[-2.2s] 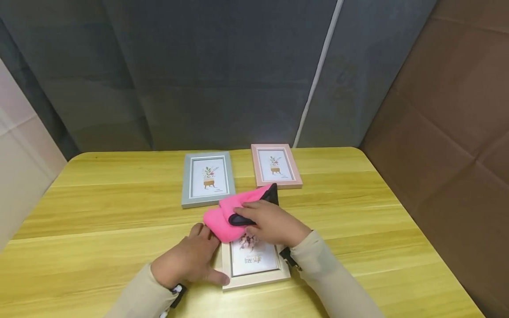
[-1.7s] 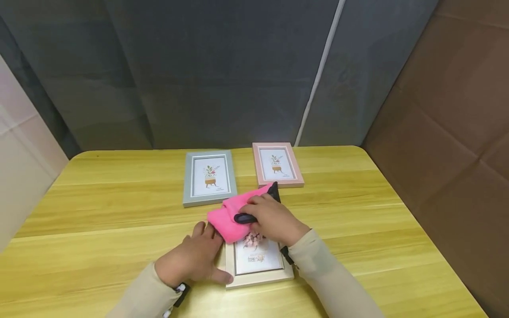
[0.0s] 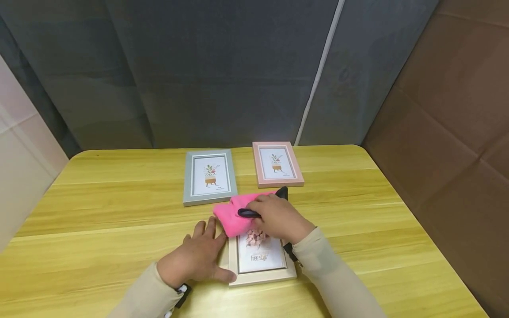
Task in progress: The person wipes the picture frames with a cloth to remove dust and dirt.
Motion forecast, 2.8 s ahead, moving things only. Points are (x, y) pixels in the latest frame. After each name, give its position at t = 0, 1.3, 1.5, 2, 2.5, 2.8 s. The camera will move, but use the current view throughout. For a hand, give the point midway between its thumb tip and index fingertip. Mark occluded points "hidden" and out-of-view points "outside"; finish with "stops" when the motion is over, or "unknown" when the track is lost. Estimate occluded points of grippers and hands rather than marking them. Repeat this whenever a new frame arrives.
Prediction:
pink cloth with black trim: (242, 212) (251, 210) (263, 204) (253, 207) (239, 209) hidden
right hand: (240, 214) (249, 209) (261, 203) (249, 209) (236, 209) unknown

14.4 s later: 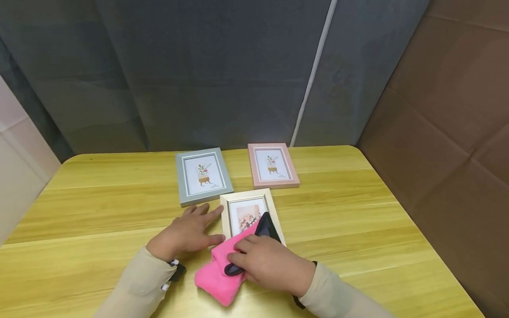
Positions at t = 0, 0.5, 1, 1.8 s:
pink cloth with black trim: (231, 264) (258, 246) (229, 266) hidden
right hand: (227, 262) (255, 250) (224, 266) unknown

